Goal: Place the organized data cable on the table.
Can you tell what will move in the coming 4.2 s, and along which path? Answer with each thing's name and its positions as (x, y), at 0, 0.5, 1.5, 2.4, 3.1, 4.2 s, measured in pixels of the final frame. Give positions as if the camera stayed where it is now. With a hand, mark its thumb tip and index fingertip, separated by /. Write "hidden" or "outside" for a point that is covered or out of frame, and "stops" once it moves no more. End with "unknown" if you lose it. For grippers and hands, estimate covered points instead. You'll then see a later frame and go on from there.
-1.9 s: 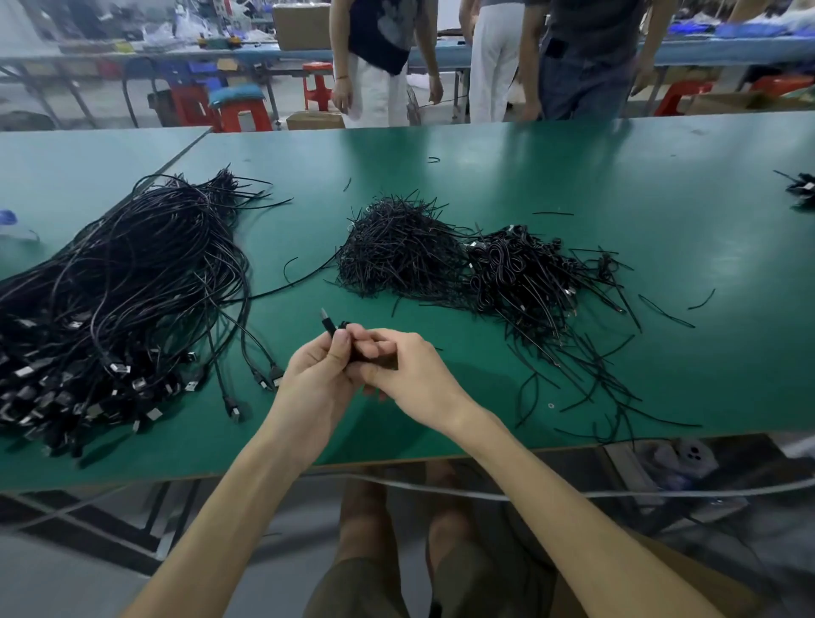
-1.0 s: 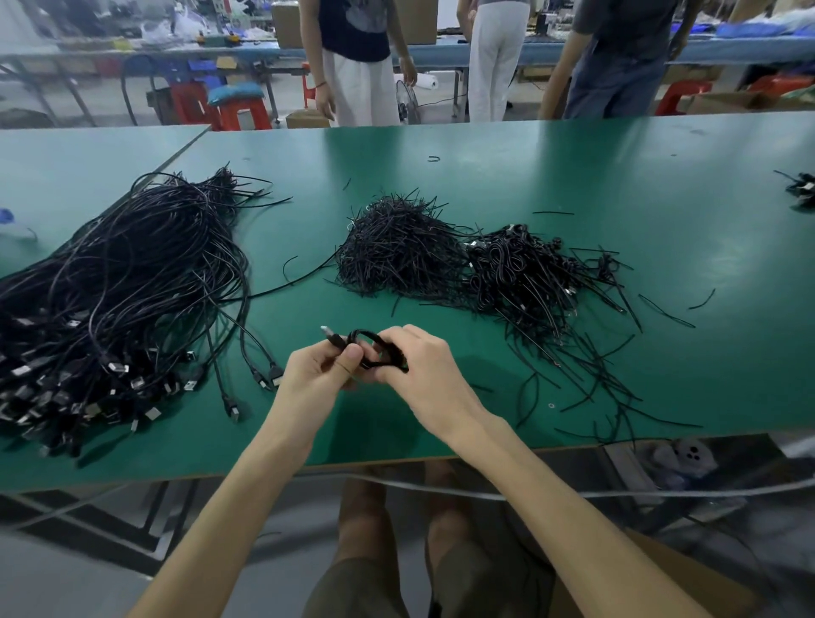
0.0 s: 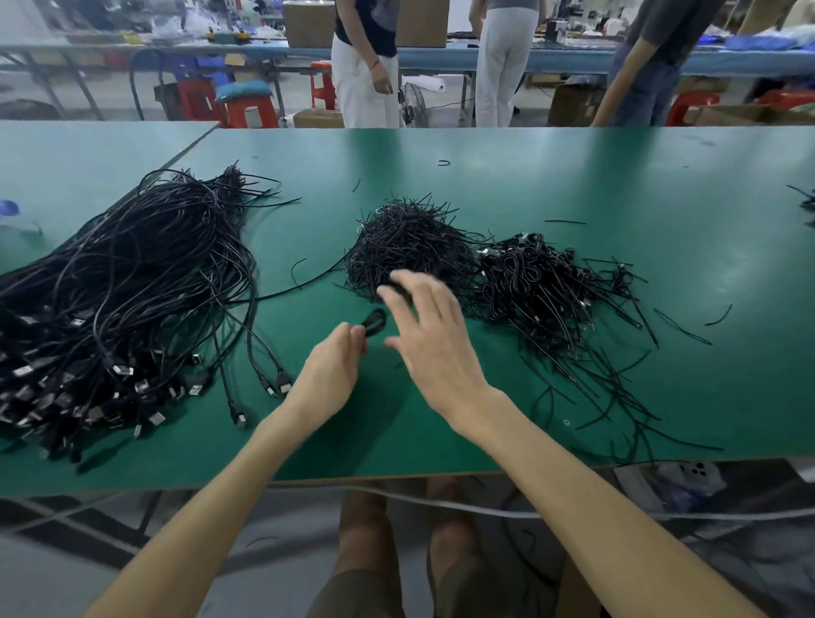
black USB data cable: (369, 325) (357, 312) (368, 318) (362, 332) (378, 345) (387, 356)
black twist tie: hidden hidden (385, 334) (363, 351) (373, 357) (392, 351)
left hand: (361, 325)/(358, 354) (343, 314)/(359, 341) (354, 319)/(364, 346) (353, 326)/(350, 351) (363, 346)/(360, 361) (363, 368)/(400, 330)
right hand: (396, 339)/(393, 294) (414, 288)/(426, 289) (385, 339)/(392, 351) (356, 376)/(373, 318) (370, 365)/(377, 351) (392, 353)/(392, 352)

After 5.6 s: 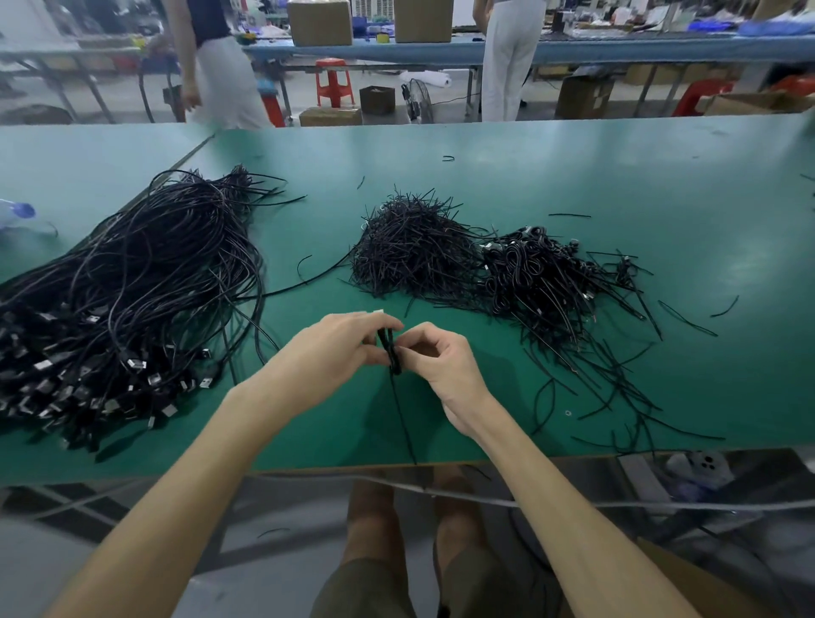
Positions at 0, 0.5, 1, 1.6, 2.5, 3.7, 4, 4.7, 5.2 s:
black USB data cable: (390, 350) (398, 332) (403, 340) (407, 329) (403, 328) (535, 247) hidden hidden hidden
black USB data cable: hidden hidden hidden hidden hidden hidden (251, 317) (326, 328) (422, 360)
left hand: (384, 350)/(402, 330) (386, 314)/(382, 323) (408, 350)/(410, 319) (407, 307)/(386, 311) (395, 328)/(372, 356) (288, 358)/(267, 373) (295, 364)/(275, 375) (424, 368)/(424, 346) (427, 343)/(445, 339)
right hand: (389, 354)/(394, 350) (398, 343)/(399, 346) (397, 348)/(400, 343) (396, 348)/(397, 350) (396, 347)/(401, 347) (524, 264)/(556, 220) (515, 286)/(526, 238) (411, 362)/(392, 352) (408, 356)/(392, 350)

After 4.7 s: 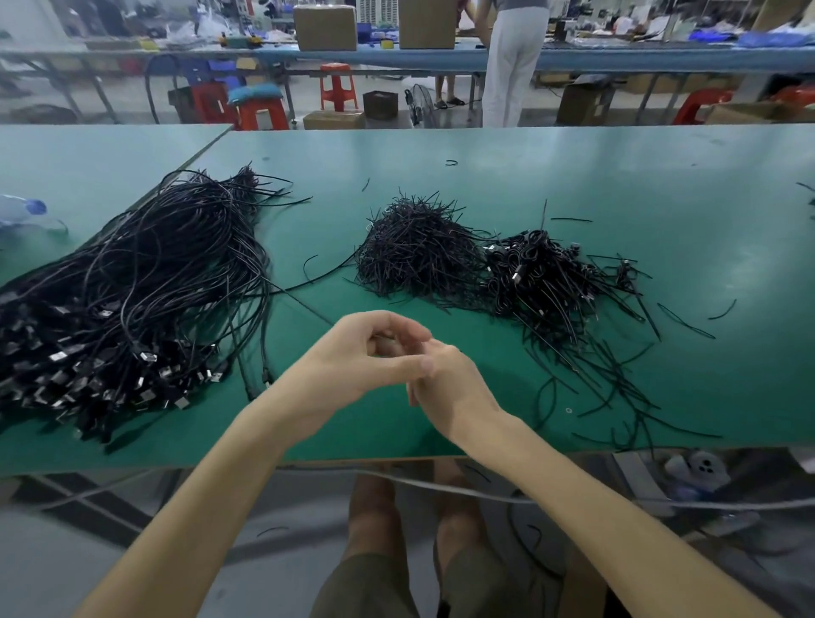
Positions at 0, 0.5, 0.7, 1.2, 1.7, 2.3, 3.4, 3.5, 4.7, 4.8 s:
black USB data cable: (334, 326) (427, 357) (403, 333) (400, 348) (409, 376) (369, 361) (363, 364) (374, 367) (353, 360) (365, 354)
left hand: (429, 365)/(429, 344) (432, 341)/(450, 337) (398, 308)/(413, 338) (406, 349)/(402, 396) (413, 377)/(385, 417) (386, 375)/(393, 381) (384, 371)/(399, 373) (371, 348)/(396, 328) (330, 319)/(352, 312) (328, 317)/(337, 329)
right hand: (415, 361)/(396, 350) (413, 353)/(397, 348) (403, 358)/(385, 329) (391, 379)/(415, 388) (406, 360)/(440, 389) (380, 350)/(397, 383) (390, 341)/(407, 389) (382, 348)/(394, 396) (373, 372)/(382, 418) (380, 375)/(390, 417)

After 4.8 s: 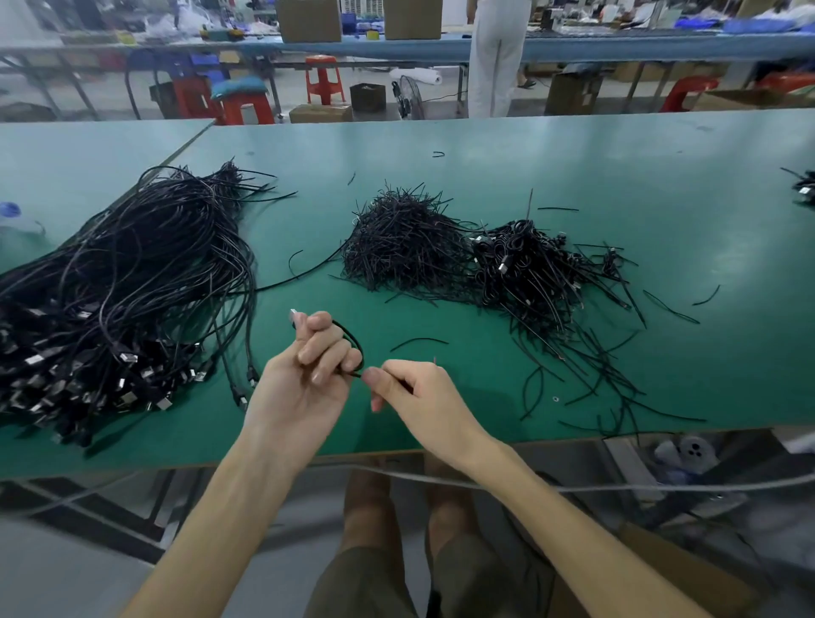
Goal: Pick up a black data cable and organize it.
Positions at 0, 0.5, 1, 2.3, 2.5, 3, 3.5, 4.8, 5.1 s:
black USB data cable: (349, 347) (370, 365) (398, 357) (363, 329) (361, 327) (385, 335) (383, 344) (397, 341) (395, 349)
black twist tie: (419, 339) (419, 339) (419, 339) (419, 339) (405, 338) (369, 336) (363, 345) (393, 364) (403, 364)
left hand: (311, 310)/(320, 322) (351, 323)/(372, 340) (382, 360)/(380, 357) (347, 328)/(350, 364) (346, 326)/(349, 364) (370, 338)/(361, 369) (372, 338)/(358, 376) (383, 335)/(380, 384) (384, 345)/(387, 327)
right hand: (365, 367)/(376, 409) (356, 382)/(355, 327) (393, 378)/(386, 345) (431, 329)/(439, 332) (431, 329)/(435, 336) (383, 350)/(391, 352) (379, 362)/(391, 356) (398, 359)/(398, 363) (405, 361)/(407, 362)

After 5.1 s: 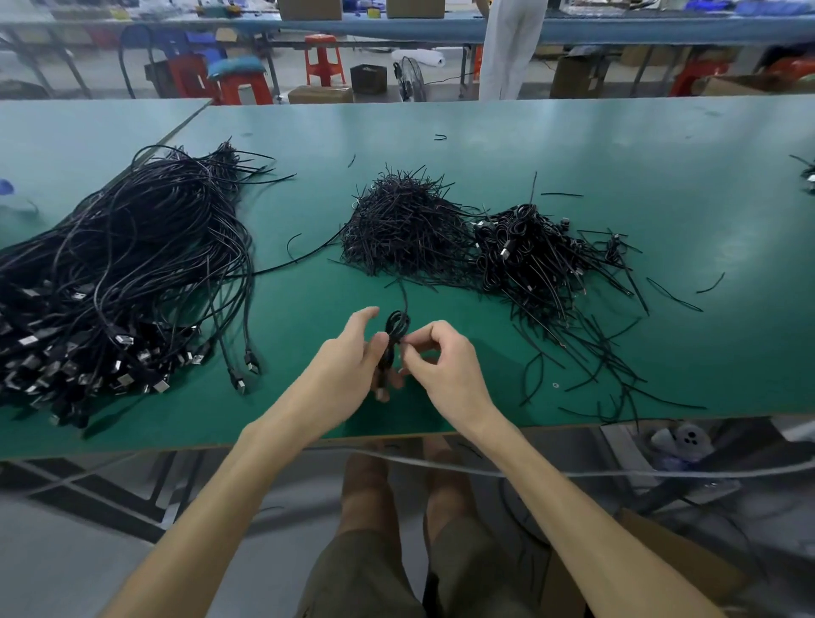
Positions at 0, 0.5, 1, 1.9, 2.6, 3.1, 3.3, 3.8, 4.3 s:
black USB data cable: (393, 334) (411, 338) (398, 348) (409, 344) (411, 349) (424, 315) (426, 317) (545, 181) (543, 214)
left hand: (382, 330)/(385, 312) (410, 340)/(417, 321) (372, 336)/(417, 322) (402, 347)/(404, 335) (395, 319)/(380, 328) (418, 340)/(425, 319) (342, 309)/(346, 315) (260, 340)/(231, 344) (308, 340)/(293, 355)
right hand: (404, 346)/(405, 347) (403, 348)/(403, 349) (399, 348)/(403, 351) (398, 359)/(405, 353) (402, 348)/(411, 359) (423, 320)/(420, 331) (426, 322)/(427, 325) (548, 195)/(561, 163) (552, 229)/(580, 195)

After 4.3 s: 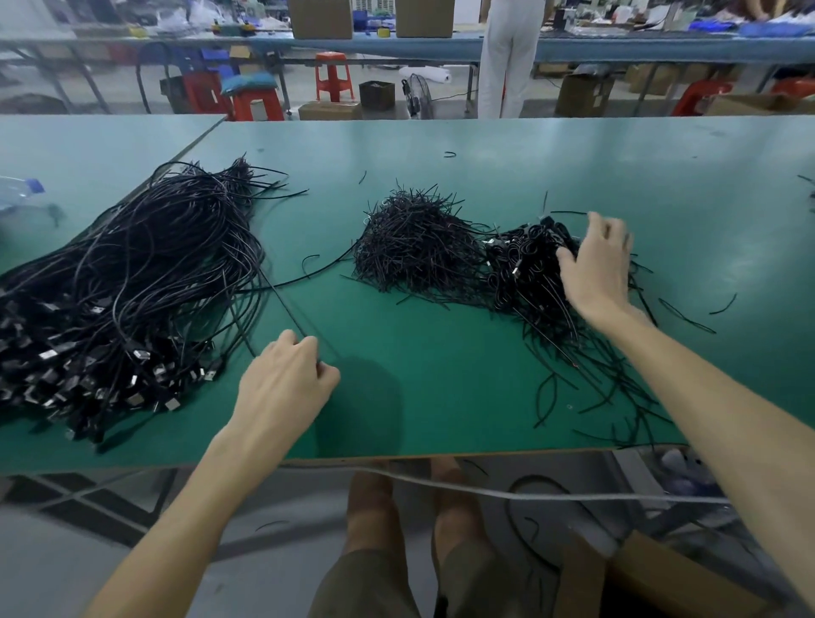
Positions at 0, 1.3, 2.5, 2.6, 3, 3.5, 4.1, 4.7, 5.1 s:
black USB data cable: (283, 306) (376, 364) (388, 385) (386, 389) (354, 368) (373, 359) (362, 370) (373, 389) (370, 401)
left hand: (321, 359)/(307, 373) (390, 319)/(428, 382) (400, 375)/(431, 375) (387, 359)/(429, 368) (293, 300)/(316, 327) (379, 365)/(407, 364) (345, 332)/(374, 358) (376, 359)/(406, 387) (378, 367)/(401, 407)
right hand: (564, 250)/(592, 216) (384, 393)/(403, 429) (388, 320)/(430, 370) (385, 330)/(419, 377) (381, 373)/(396, 401) (384, 324)/(428, 366) (365, 400)/(361, 348) (365, 411)/(360, 390) (365, 422)/(368, 408)

